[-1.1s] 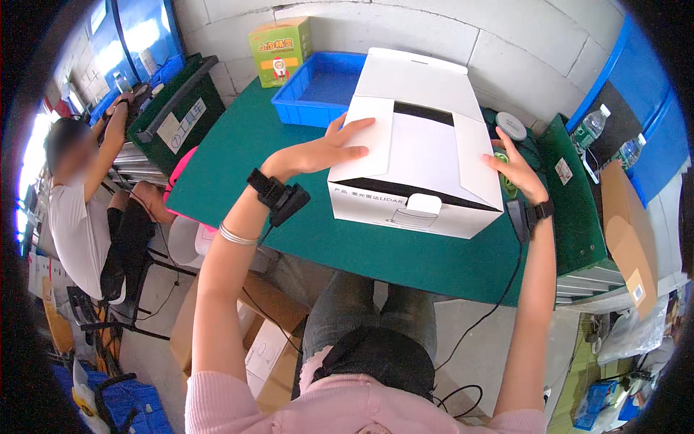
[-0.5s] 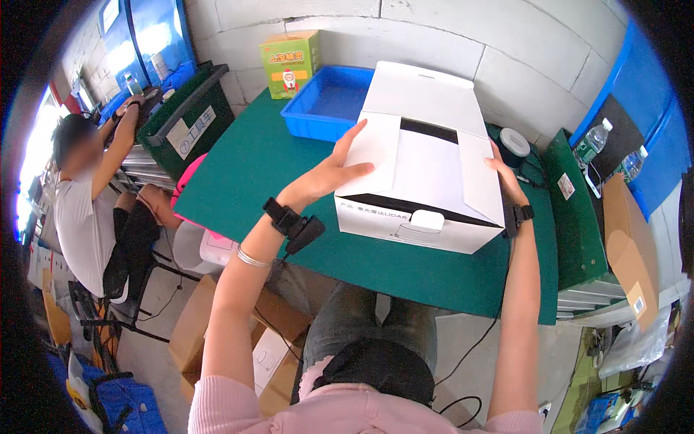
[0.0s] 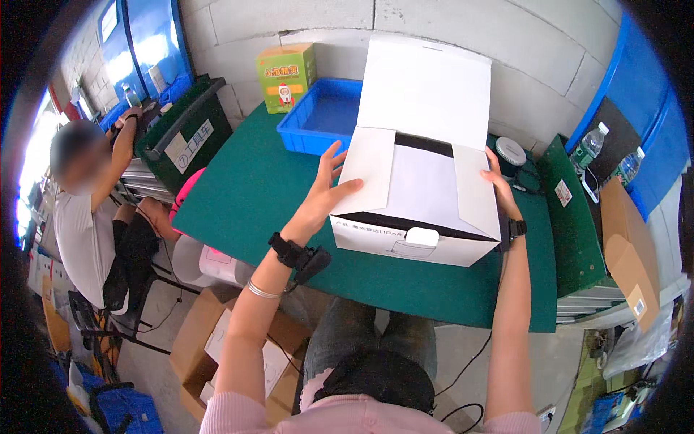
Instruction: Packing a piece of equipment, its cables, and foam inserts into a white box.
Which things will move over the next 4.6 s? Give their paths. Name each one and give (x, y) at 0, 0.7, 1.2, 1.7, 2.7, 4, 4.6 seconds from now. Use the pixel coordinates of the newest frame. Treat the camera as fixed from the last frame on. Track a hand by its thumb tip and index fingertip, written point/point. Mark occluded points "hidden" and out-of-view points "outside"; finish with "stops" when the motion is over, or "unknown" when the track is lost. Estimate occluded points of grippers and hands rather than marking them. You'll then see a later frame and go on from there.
left hand: (362, 181)/(339, 145) (357, 181)/(340, 148) (333, 175)/(335, 151) (356, 246)/(385, 213) (388, 258)/(407, 227) (437, 276)/(462, 235) (423, 263)/(443, 224)

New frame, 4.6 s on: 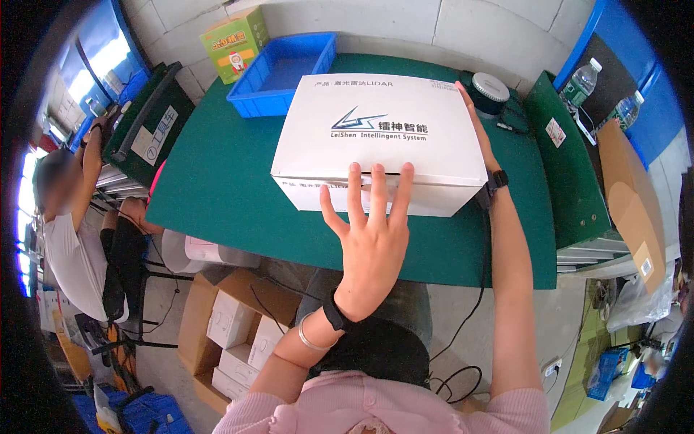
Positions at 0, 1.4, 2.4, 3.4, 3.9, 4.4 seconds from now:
white cardboard LiDAR box: (378, 143) (378, 145) (378, 145) (382, 171) (388, 181) (381, 200)
light green cloth: hidden hidden hidden hidden (503, 205) (491, 216)
left hand: (395, 218)/(410, 171) (371, 238)/(382, 186) (376, 222)/(382, 167) (307, 237)/(309, 191) (280, 204)/(246, 166) (289, 190)/(285, 155)
right hand: (469, 102)/(457, 83) (463, 105)/(450, 91) (464, 104)/(445, 106) (474, 98)/(447, 101) (499, 147)/(476, 152) (498, 175)/(485, 192)

